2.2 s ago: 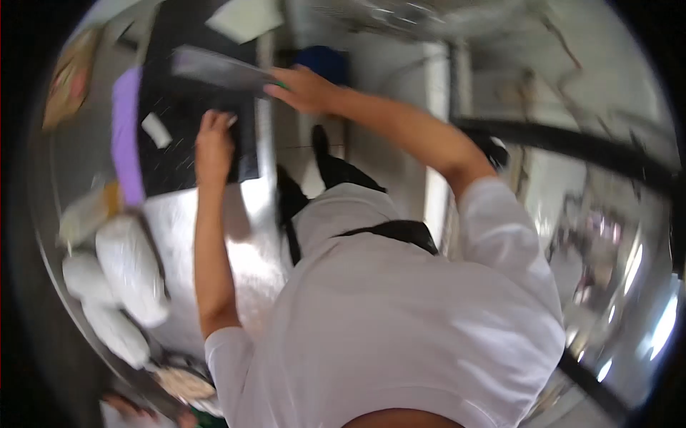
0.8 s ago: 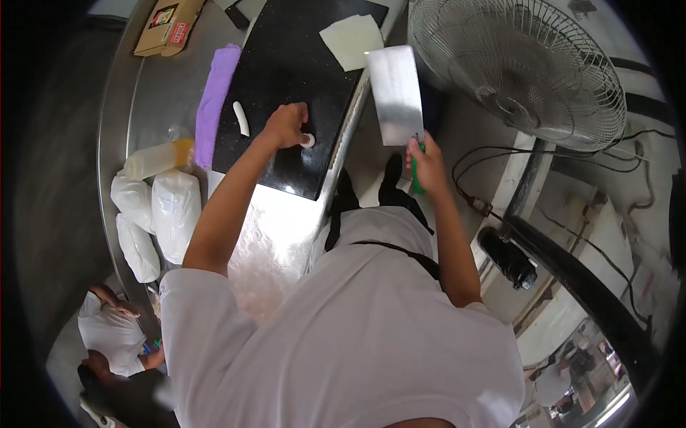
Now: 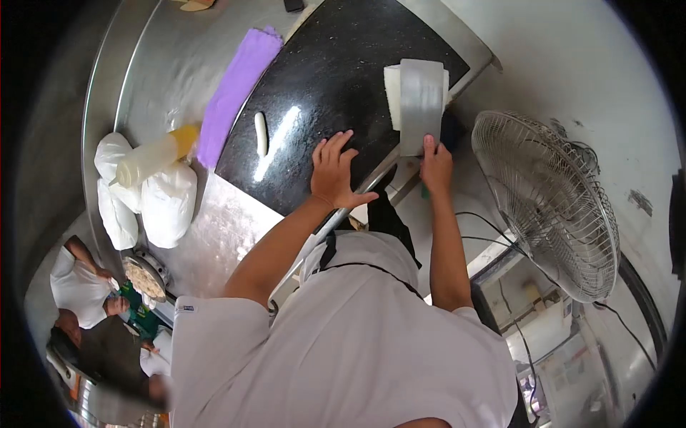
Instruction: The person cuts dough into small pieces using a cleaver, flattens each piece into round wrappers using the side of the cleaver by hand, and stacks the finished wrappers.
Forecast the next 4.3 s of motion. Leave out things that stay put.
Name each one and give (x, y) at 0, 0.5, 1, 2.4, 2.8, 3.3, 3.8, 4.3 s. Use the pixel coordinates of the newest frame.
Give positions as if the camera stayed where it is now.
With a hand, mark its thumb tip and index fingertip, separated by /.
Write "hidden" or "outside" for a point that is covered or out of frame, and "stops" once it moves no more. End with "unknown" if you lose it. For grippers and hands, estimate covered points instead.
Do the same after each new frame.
steel cleaver with green handle: (421, 109) (416, 206) (338, 206) (344, 176) (349, 170) stops
left hand: (378, 193)/(355, 153) (358, 126)/(338, 106) (358, 198)/(349, 155) (366, 179)/(388, 143) (376, 168)/(376, 119) (377, 163)/(376, 113) (381, 164)/(377, 113) unknown
right hand: (428, 135)/(427, 153) (411, 230)/(400, 238) (347, 219)/(366, 210) (340, 217)/(367, 190) (360, 206)/(382, 174) (363, 200)/(384, 168) (369, 192)/(389, 158) (365, 202)/(381, 170)

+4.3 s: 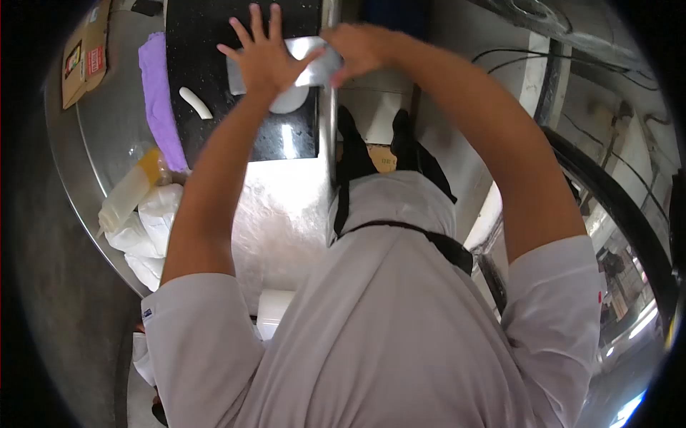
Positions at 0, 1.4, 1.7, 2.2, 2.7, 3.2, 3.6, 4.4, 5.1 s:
steel cleaver with green handle: (295, 62) (291, 67) (291, 48) (300, 51) (297, 38) (331, 110) (363, 72) (317, 120) (287, 75)
white dough piece: (289, 100) (289, 100) (289, 100) (289, 100) (289, 100) (285, 96) (281, 96) (201, 4) outside
right hand: (334, 83)/(325, 44) (318, 104)/(332, 62) (317, 82)/(333, 37) (330, 89)/(338, 43) (324, 41)/(325, 11) (353, 149)/(356, 120) (390, 110)/(394, 84) (360, 136)/(357, 120) (337, 84)/(337, 67)

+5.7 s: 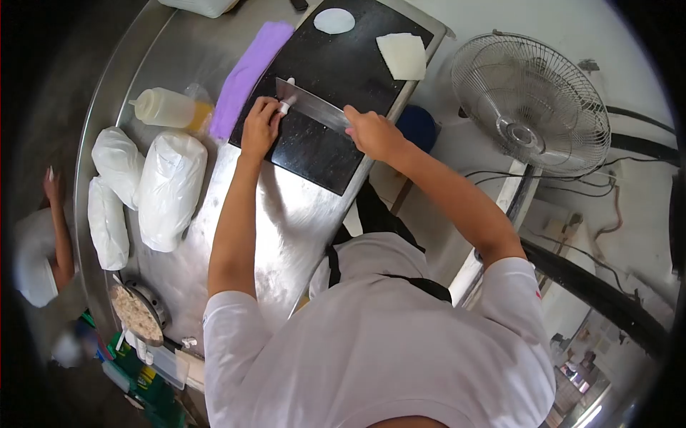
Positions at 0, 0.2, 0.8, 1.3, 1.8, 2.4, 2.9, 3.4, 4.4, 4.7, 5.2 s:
steel cleaver with green handle: (314, 106) (297, 106) (434, 146) (439, 71) (420, 45) (423, 167) (366, 139) (359, 133) (373, 125) (368, 129) (376, 120)
white dough piece: hidden (271, 106) (360, 124) hidden hidden hidden hidden hidden (386, 114) stops
left hand: (280, 112)/(280, 105) (273, 106)/(268, 106) (343, 126)/(346, 100) (387, 110)/(374, 77) (397, 111)/(378, 84) (387, 90)/(367, 70) (380, 129)/(369, 87) (375, 132)/(380, 88) (392, 130)/(407, 92) (386, 133)/(396, 91) (396, 120)/(403, 79)
right hand: (346, 129)/(351, 121) (327, 130)/(333, 120) (432, 178)/(434, 173) (444, 93)/(436, 99) (424, 59)/(421, 74) (424, 184)/(425, 196) (379, 170)/(389, 146) (366, 167)/(382, 142) (373, 159)/(393, 140) (378, 167)/(390, 140) (390, 153)/(401, 127)

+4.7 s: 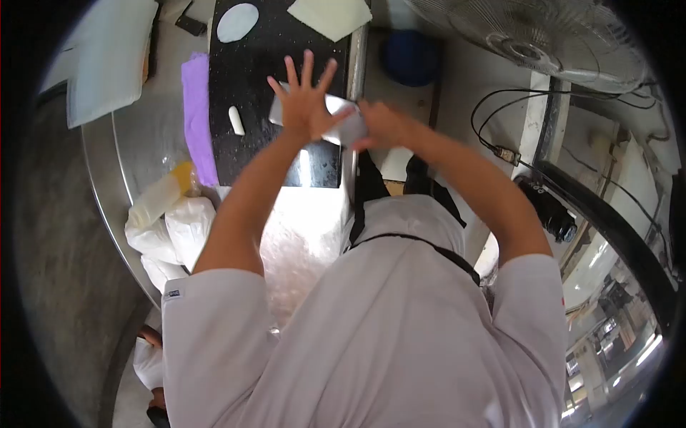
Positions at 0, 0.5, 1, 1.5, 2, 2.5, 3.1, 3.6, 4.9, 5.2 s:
steel cleaver with green handle: (328, 118) (331, 103) (331, 83) (328, 72) (331, 96) (322, 103) (320, 72) (320, 36) (331, 176) (320, 121)
white dough piece: (317, 120) (317, 120) (317, 120) (317, 120) (317, 120) (317, 120) (317, 120) (317, 120) (263, 87) (228, 25)
left hand: (351, 109)/(336, 60) (356, 89)/(337, 42) (351, 71)/(327, 27) (348, 62)/(322, 19) (351, 94)/(334, 44) (338, 100)/(336, 50) (337, 71)/(329, 18) (321, 44)/outside (265, 90)/(261, 76) (231, 33)/(218, 29)
right hand: (355, 154)/(361, 112) (363, 132)/(367, 91) (362, 110)/(365, 71) (362, 95)/(358, 57) (355, 130)/(356, 93) (344, 137)/(355, 97) (340, 106)/(354, 68) (339, 48)/(337, 30) (364, 199)/(371, 185) (358, 135)/(362, 119)

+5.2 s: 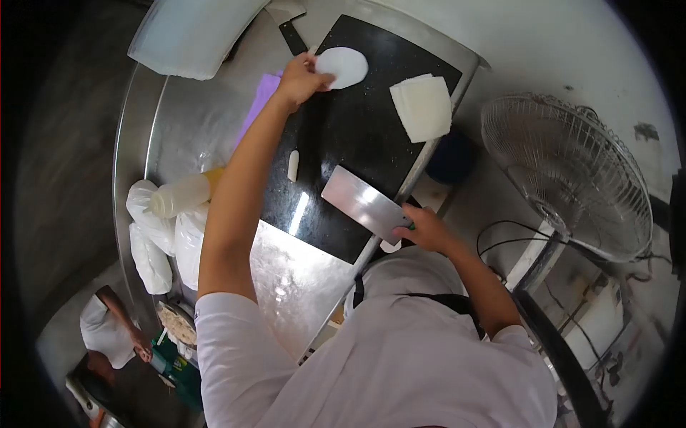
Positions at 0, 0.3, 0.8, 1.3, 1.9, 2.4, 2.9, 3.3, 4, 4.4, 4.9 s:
steel cleaver with green handle: (368, 204) (381, 181) (321, 160) (325, 212) (450, 231) (457, 159) (436, 88) (423, 114) (377, 224) (378, 193) (380, 183)
white dough piece: hidden hidden hidden (255, 213) (364, 217) hidden hidden hidden hidden (383, 218) (383, 218)
left hand: (334, 79)/(322, 65) (290, 110)/(280, 99) (290, 182)/(285, 172) (259, 206)/(260, 206) (361, 201)/(360, 194) (403, 190)/(398, 155) (411, 206)/(403, 169) (407, 203)/(401, 169) (387, 194)/(365, 158) (395, 179)/(385, 137) (400, 182)/(403, 132)
right hand: (395, 232)/(402, 219) (410, 210)/(412, 197) (365, 175)/(369, 164) (360, 241)/(366, 230) (436, 270)/(444, 266) (461, 193)/(456, 198) (443, 114)/(448, 129) (430, 136)/(438, 144) (392, 241)/(399, 225) (391, 226)/(407, 198) (388, 220)/(409, 188)

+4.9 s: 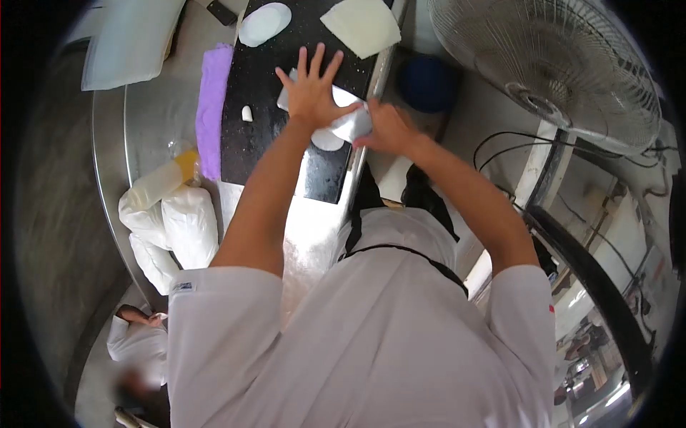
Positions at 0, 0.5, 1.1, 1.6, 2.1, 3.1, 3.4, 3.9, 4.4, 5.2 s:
steel cleaver with green handle: (336, 110) (337, 102) (346, 135) (349, 128) (351, 110) (350, 89) (353, 91) (346, 94) (342, 85) (355, 128)
white dough piece: (327, 139) (327, 139) (327, 139) (327, 139) (327, 139) (327, 139) (327, 139) (327, 139) (327, 139) (327, 153)
left hand: (358, 105)/(343, 52) (357, 95)/(342, 44) (369, 132)/(359, 80) (374, 122)/(361, 69) (376, 103)/(355, 54) (369, 83)/(332, 30) (377, 84)/(334, 29) (367, 89)/(355, 28) (364, 83)/(353, 21) (327, 127)/(351, 118)
right hand: (357, 146)/(371, 109) (352, 138)/(365, 100) (364, 174)/(376, 137) (374, 162)/(384, 127) (380, 141)/(384, 103) (383, 120)/(383, 82) (383, 115)/(381, 80) (363, 125)/(378, 89) (361, 119)/(378, 81) (365, 159)/(367, 137)

